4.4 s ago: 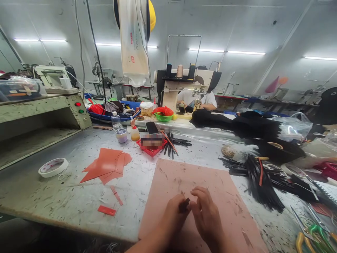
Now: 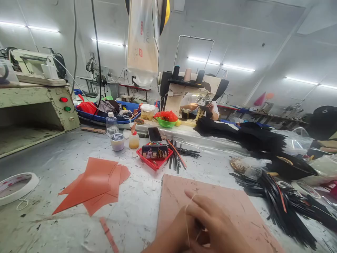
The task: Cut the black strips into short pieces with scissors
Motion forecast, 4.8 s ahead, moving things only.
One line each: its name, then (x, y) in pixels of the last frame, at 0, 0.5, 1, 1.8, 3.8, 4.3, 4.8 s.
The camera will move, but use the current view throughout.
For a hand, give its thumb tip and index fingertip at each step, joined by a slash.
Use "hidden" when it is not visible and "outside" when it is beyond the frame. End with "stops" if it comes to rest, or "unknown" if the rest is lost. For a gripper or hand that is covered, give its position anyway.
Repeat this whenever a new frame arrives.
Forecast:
bundle of short black strips: (173, 190) (175, 192) (199, 218) (189, 196) (135, 192) stops
thin pale rubber band: (187, 216) (188, 212) (189, 208) (197, 191) hidden hidden hidden
left hand: (212, 228)/(199, 223) (185, 189)/(186, 197) (210, 226)/(206, 221) (199, 199)/(192, 197) unknown
right hand: (196, 234)/(190, 217) (213, 196)/(211, 192) (197, 224)/(191, 205) (203, 192)/(206, 186) unknown

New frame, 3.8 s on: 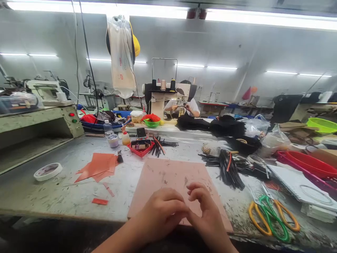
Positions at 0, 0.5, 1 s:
right hand: (185, 206)/(191, 203) (212, 243)/(210, 239) outside/(201, 249)

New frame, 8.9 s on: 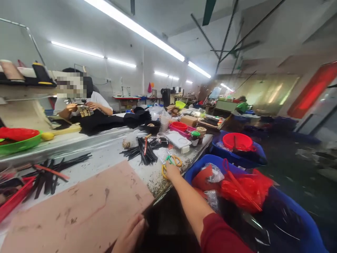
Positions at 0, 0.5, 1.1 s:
scissors with yellow and green handles: (166, 169) (201, 248) outside
left hand: (149, 218)/(147, 229) (168, 215)/(165, 227) (180, 225)/(179, 235)
right hand: (164, 169)/(165, 165) outside outside

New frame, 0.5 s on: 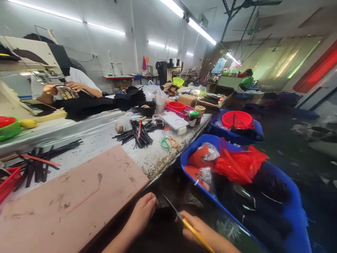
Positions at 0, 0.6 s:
left hand: (159, 196)/(156, 206) (171, 203)/(170, 211)
right hand: (183, 231)/(175, 224) (182, 232)/(180, 229)

